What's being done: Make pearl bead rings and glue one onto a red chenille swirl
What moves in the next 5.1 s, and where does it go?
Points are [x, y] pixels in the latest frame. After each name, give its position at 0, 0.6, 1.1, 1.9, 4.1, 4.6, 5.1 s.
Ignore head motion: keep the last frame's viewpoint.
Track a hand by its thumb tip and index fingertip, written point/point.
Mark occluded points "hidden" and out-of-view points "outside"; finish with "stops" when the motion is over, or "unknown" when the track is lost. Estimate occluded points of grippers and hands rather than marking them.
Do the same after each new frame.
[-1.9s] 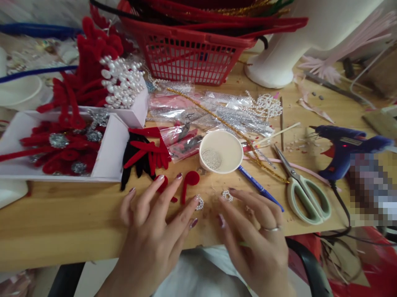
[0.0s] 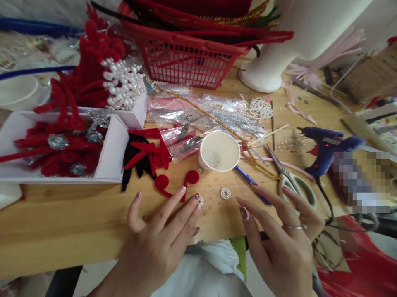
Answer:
large pearl bead ring: [200, 201] [199, 202] [200, 202] [203, 194] stops
small pearl bead ring: hidden hidden hidden hidden [208, 200] [216, 212] [204, 208]
left hand: [195, 224]/[204, 210] [184, 219]/[191, 205] [199, 224]/[204, 207] [184, 224]/[196, 211] [200, 198]/[202, 198] [203, 207]/[215, 203] [199, 210]/[208, 205]
right hand: [248, 210]/[240, 204] [238, 203]/[236, 196] [231, 200]/[226, 191] [234, 199]/[235, 189] [267, 259]/[251, 245] [225, 213]/[218, 219] [237, 205]/[232, 207]

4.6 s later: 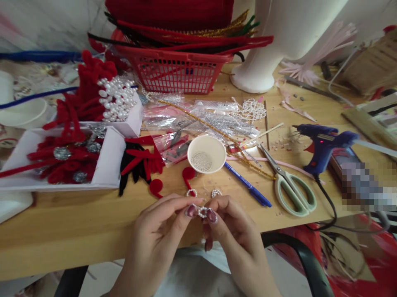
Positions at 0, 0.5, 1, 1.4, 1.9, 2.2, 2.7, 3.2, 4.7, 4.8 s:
large pearl bead ring: [192, 194] [192, 194] hidden hidden hidden hidden hidden [198, 193] [218, 220] [219, 219]
small pearl bead ring: [203, 212] [192, 209] hidden hidden hidden hidden hidden hidden hidden hidden
left hand: [191, 207]/[202, 204] [189, 211]/[195, 205] [215, 197]/[218, 190] [216, 197]/[217, 190] [215, 197]/[220, 191] [215, 196]/[220, 192] [211, 195]/[222, 191] [187, 195]/[197, 193] [207, 220]/[214, 225] [210, 217]/[216, 220]
right hand: [211, 213]/[206, 219] [226, 205]/[221, 207] [234, 202]/[229, 198] [236, 202]/[231, 197] [237, 202]/[231, 196] [237, 202]/[231, 197] [236, 201]/[231, 195] [235, 201]/[230, 194] [231, 224]/[228, 217] [226, 225]/[224, 213]

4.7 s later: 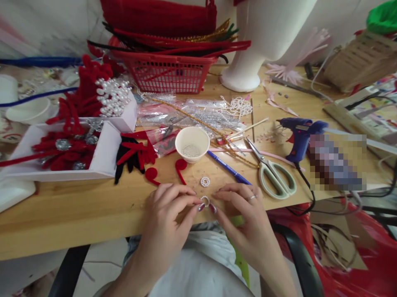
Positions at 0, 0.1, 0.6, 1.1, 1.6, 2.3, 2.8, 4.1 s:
left hand: [194, 202]/[201, 206] [198, 200]/[203, 202] [197, 201]/[207, 197] [203, 219]/[208, 201] [205, 218]/[206, 203] [205, 218]/[207, 201] [199, 217]/[206, 202] [195, 219]/[203, 196]
right hand: [217, 205]/[214, 199] [212, 206]/[211, 196] [211, 204]/[208, 199] [212, 205]/[208, 199] [212, 204]/[208, 199] [215, 216]/[206, 201] [210, 226]/[202, 205] [205, 224]/[204, 198]

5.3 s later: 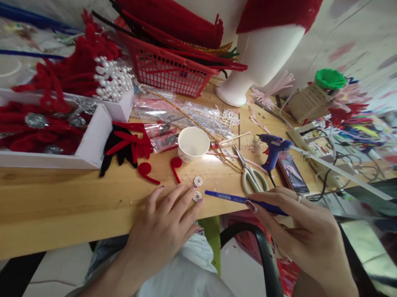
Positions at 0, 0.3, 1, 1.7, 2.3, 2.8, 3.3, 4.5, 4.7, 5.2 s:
blue pen: [245, 202] [231, 199] [218, 191] [218, 192] [225, 198] [221, 196] [221, 194] [219, 189] [219, 188] [218, 186]
left hand: [201, 221]/[202, 201] [199, 220]/[199, 202] [198, 222]/[199, 200] [199, 221]/[202, 200] [199, 199]/[204, 192] [198, 196]/[201, 195] [199, 195]/[201, 196] [207, 221]/[203, 202] [208, 221]/[203, 201] [206, 218]/[205, 202]
right hand: [256, 207]/[251, 202] [240, 201]/[233, 202] [223, 187]/[217, 193] [223, 191]/[218, 195] [232, 198]/[225, 205] [231, 195]/[231, 205] [228, 192]/[226, 197] [223, 188]/[218, 190] [220, 187]/[211, 186] [221, 187]/[212, 187]

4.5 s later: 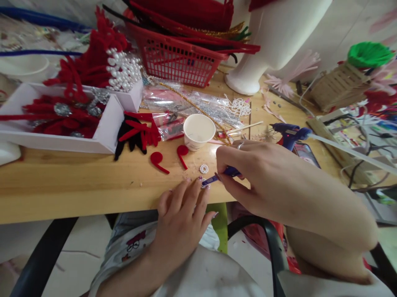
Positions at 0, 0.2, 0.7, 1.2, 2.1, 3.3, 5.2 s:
left hand: [212, 206]/[208, 188] [213, 206]/[208, 187] [211, 202]/[210, 188] [209, 201]/[211, 187] [200, 210]/[206, 193] [211, 214]/[210, 193] unknown
right hand: [226, 171]/[222, 173] [223, 169]/[215, 169] [224, 169]/[215, 170] [223, 169]/[219, 172] [216, 170]/[229, 176] [217, 172]/[218, 172] [224, 169]/[217, 177]

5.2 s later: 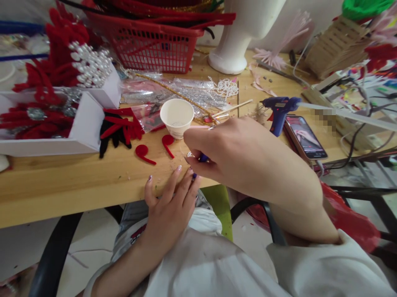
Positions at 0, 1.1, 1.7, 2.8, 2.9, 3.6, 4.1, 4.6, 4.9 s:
large pearl bead ring: hidden [194, 176] [194, 174] [202, 167] [207, 158] [168, 156] [168, 161] [172, 159] [173, 160]
blue pen: [202, 160] [211, 164] [226, 145] [220, 117] stops
red chenille swirl: [143, 152] [143, 152] [143, 152] [147, 153] [146, 153] [164, 156] [166, 162] [171, 160] [171, 161]
right hand: [198, 149]/[195, 158] [202, 162]/[214, 161] [222, 141]/[231, 145] [204, 164]/[206, 170] [210, 158]/[211, 162] [174, 152]/[177, 162] [171, 151]/[170, 159] [177, 152]/[173, 160] [178, 151]/[171, 158]

